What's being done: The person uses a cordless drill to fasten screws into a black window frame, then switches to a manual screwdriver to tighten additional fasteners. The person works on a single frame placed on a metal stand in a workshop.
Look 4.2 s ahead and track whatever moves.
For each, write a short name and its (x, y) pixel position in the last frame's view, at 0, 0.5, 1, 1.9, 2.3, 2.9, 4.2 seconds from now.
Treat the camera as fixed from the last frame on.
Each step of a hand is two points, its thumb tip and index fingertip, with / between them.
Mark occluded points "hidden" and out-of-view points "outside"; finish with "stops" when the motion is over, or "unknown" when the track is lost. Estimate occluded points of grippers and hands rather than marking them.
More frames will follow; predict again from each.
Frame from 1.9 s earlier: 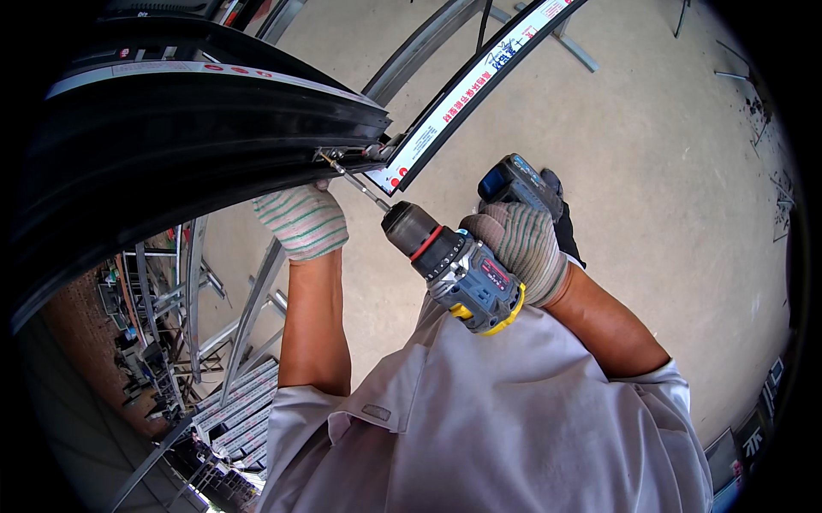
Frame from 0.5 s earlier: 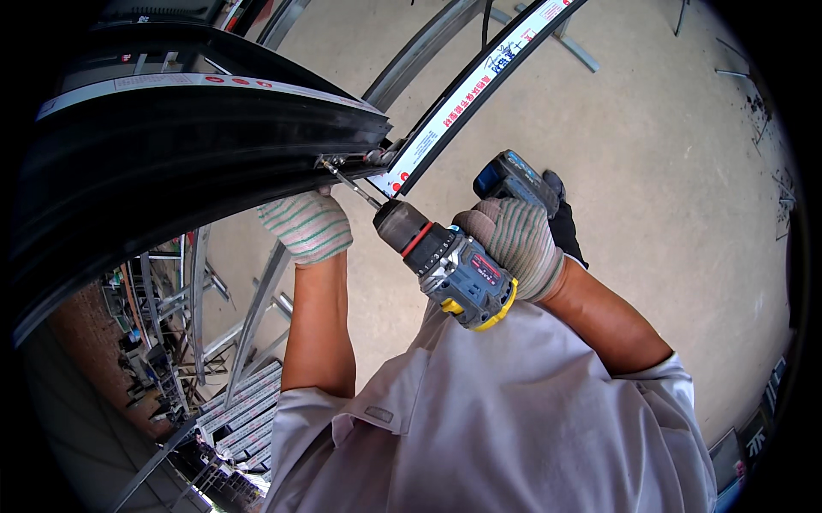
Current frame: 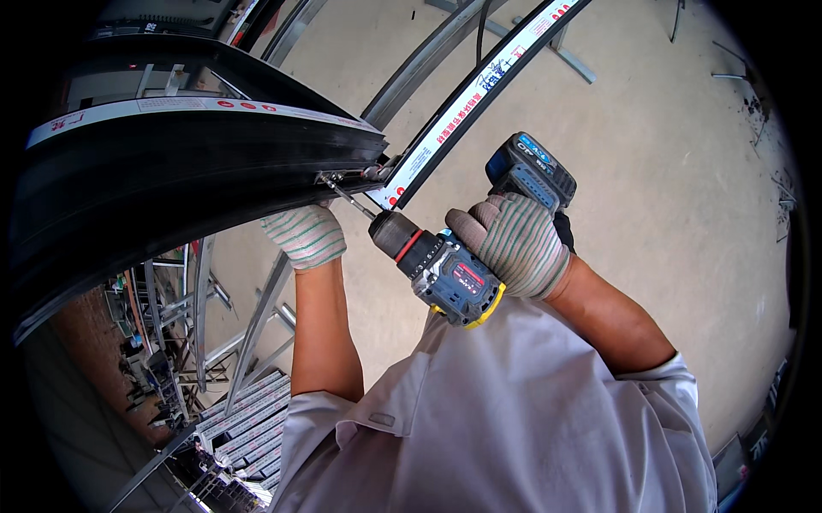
cordless drill: (465, 256) (583, 203) (668, 235) (695, 200) (704, 175) (730, 62) hidden
left hand: (258, 181)/(269, 158) (250, 188)/(273, 166) (286, 224)/(310, 211) unknown
right hand: (472, 247)/(458, 221) (567, 214)/(573, 183) (662, 236)/(660, 232) (688, 193)/(686, 193) (696, 172)/(695, 167) (728, 61)/(725, 61) unknown

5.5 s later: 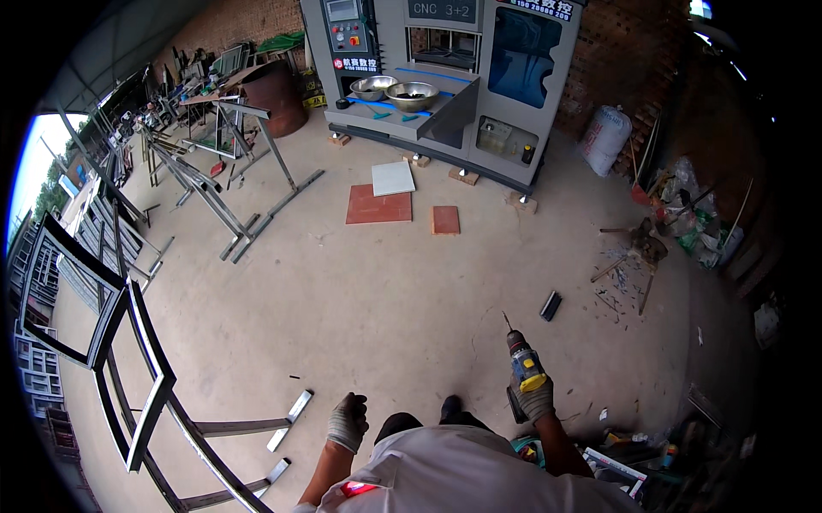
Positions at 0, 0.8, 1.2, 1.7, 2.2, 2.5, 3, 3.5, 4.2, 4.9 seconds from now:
cordless drill: (525, 369) (510, 166) (486, 93) (446, 65) stops
teal T-handle hex key: (408, 118) (408, 118) (408, 118) (408, 118) (408, 118) (408, 118) (408, 118) (408, 118) (401, 111) (394, 104)
left hand: (350, 393)/(362, 400) (364, 200)/(372, 206) (357, 179)/(365, 182) (348, 145)/(356, 148) (355, 85)/(361, 89) (367, 78)/(367, 80) (364, 107)/(366, 108) (377, 121)/(376, 119) (407, 134)/(411, 129) (388, 116)/(389, 108)
right hand: (511, 375)/(520, 372) (497, 177)/(507, 177) (475, 102)/(487, 101) (438, 75)/(444, 76) (437, 78)/(443, 80) (439, 76)/(443, 80) (435, 73)/(440, 77) (431, 74)/(436, 76) (455, 93)/(462, 92) (415, 97)/(413, 87)

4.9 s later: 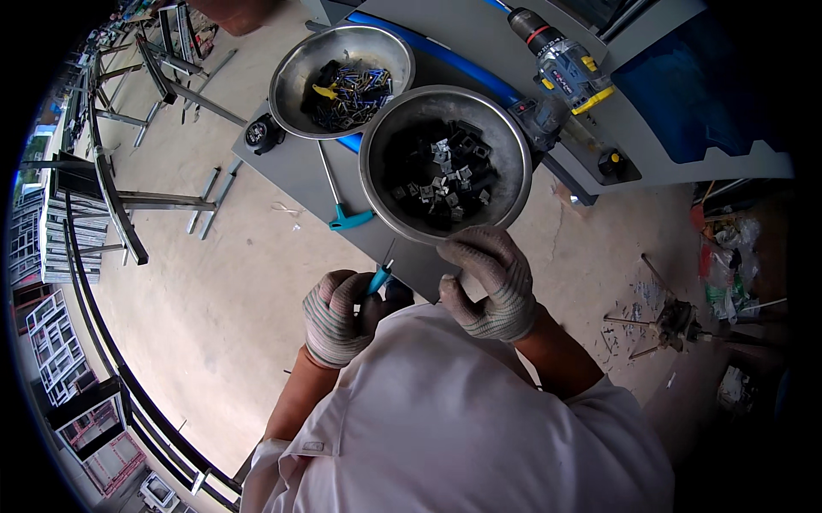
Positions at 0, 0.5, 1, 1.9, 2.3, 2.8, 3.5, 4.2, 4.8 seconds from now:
teal T-handle hex key: (379, 280) (416, 258) (570, 244) (586, 239) (585, 242) (581, 236) (586, 239) (588, 235) (571, 246)
left hand: (363, 292)/(366, 278) (395, 279)/(401, 266) (441, 185)/(433, 174) (467, 182)/(458, 171) (479, 184)/(469, 176) (452, 144)/(450, 130) (476, 170)/(479, 165) (482, 176)/(470, 166) (418, 183)/(420, 183)
right hand: (447, 277)/(448, 244) (406, 306)/(402, 247) (562, 234)/(544, 229) (584, 232)/(568, 218) (583, 234)/(567, 220) (577, 227)/(563, 216) (580, 230)/(566, 220) (581, 227)/(564, 219) (565, 231)/(543, 228)

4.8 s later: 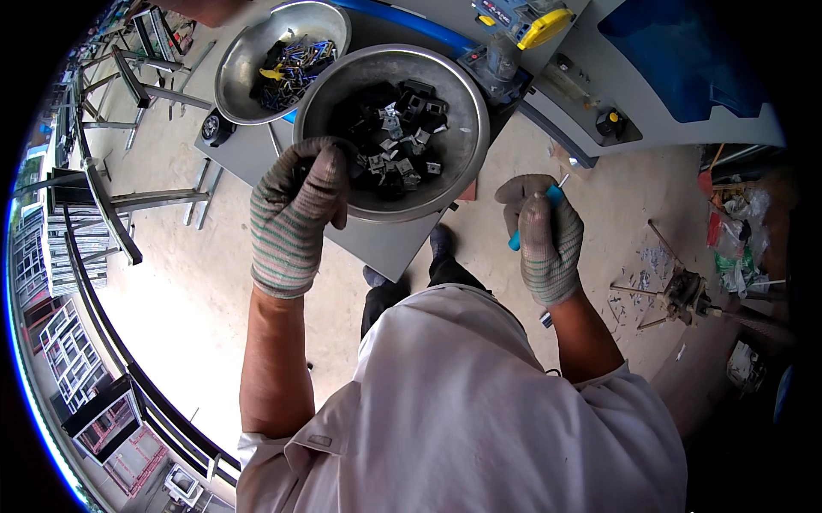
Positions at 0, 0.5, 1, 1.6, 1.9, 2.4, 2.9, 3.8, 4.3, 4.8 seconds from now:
teal T-handle hex key: (539, 212) (260, 330) (191, 393) (141, 407) (120, 406) (74, 412) (53, 419) (57, 429) stops
small black corner fitting: (342, 154) (215, 336) (178, 393) (140, 413) (119, 415) (78, 433) (63, 434) (64, 431) hidden hidden
left hand: (334, 154)/(347, 153) (203, 343)/(217, 330) (179, 399)/(180, 392) (138, 417)/(142, 410) (118, 416)/(120, 410) (79, 434)/(79, 432) (63, 432)/(64, 434) (65, 429)/(66, 431) stops
right hand: (528, 193)/(505, 191) (253, 342)/(255, 327) (196, 401)/(193, 393) (139, 395)/(134, 391) (121, 406)/(119, 406) (72, 411)/(72, 411) unknown

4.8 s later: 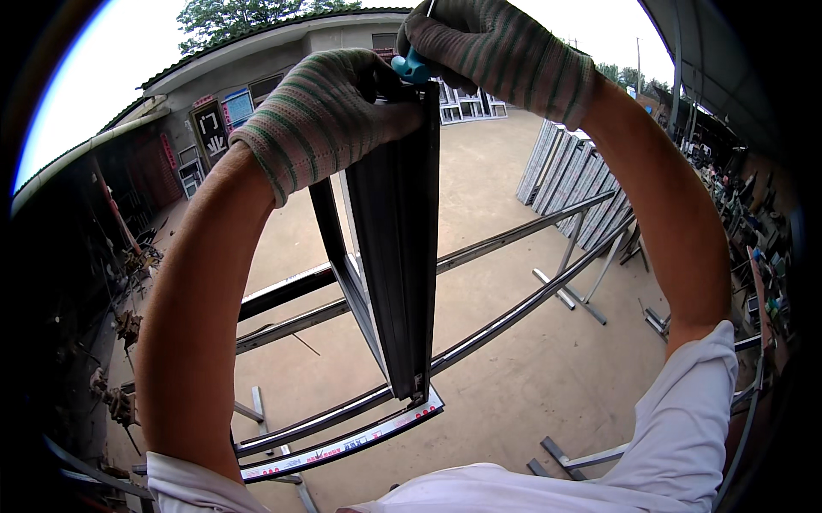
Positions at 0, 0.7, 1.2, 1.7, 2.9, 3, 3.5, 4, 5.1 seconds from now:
teal T-handle hex key: (414, 64) (418, 34) (430, 40) (439, 42) (432, 40) (428, 42) (419, 63) (411, 85) (557, 287)
left hand: (428, 123)/(397, 100) (416, 83)/(392, 87) (422, 78)/(413, 72) (420, 89)/(405, 86) (428, 91)/(404, 94) (432, 90)/(406, 96) (425, 107)/(389, 99) (424, 130)/(393, 92) (282, 399)/(324, 393)
right hand: (408, 31)/(415, 59) outside/(418, 26) (433, 5)/(433, 29) (448, 5)/(445, 30) (431, 2)/(431, 27) (430, 3)/(431, 29) outside (398, 54)/(405, 74) (572, 268)/(557, 272)

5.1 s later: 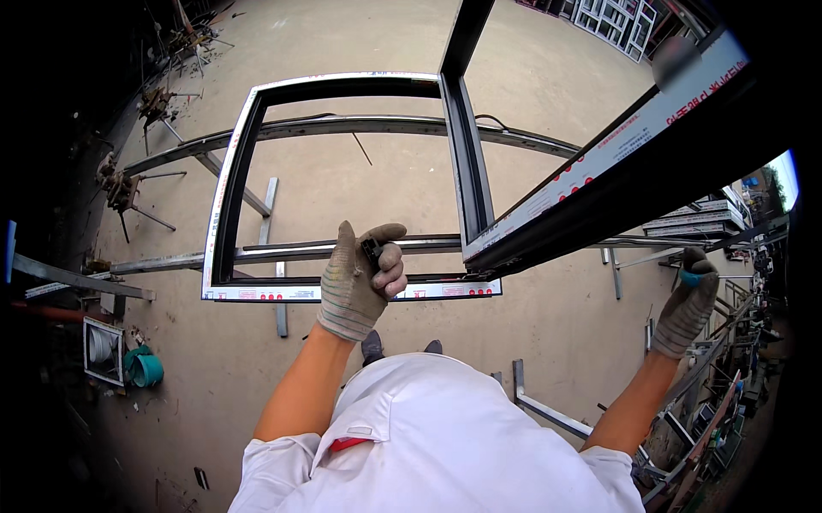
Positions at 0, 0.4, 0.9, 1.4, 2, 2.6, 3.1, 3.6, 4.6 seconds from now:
teal T-handle hex key: (690, 276) (543, 362) (456, 344) (431, 314) (447, 310) (379, 285) (272, 278) (267, 244) (272, 238)
small black corner fitting: (371, 251) (351, 274) (341, 301) (340, 307) (352, 320) (307, 306) (233, 289) (213, 248) (218, 238)
left hand: (340, 219)/(402, 229) (338, 256)/(379, 254) (362, 306)/(362, 287) (362, 315)/(362, 288) (373, 328)/(374, 310) (310, 314)/(309, 301) (234, 296)/(235, 286) (214, 262)/(216, 247) (219, 241)/(223, 246)
right hand: (714, 277)/(696, 263) (553, 355)/(536, 340) (440, 336)/(436, 319) (411, 311)/(408, 308) (429, 315)/(425, 310) (358, 288)/(368, 303) (255, 274)/(265, 293) (260, 235)/(264, 259) (263, 229)/(264, 251)

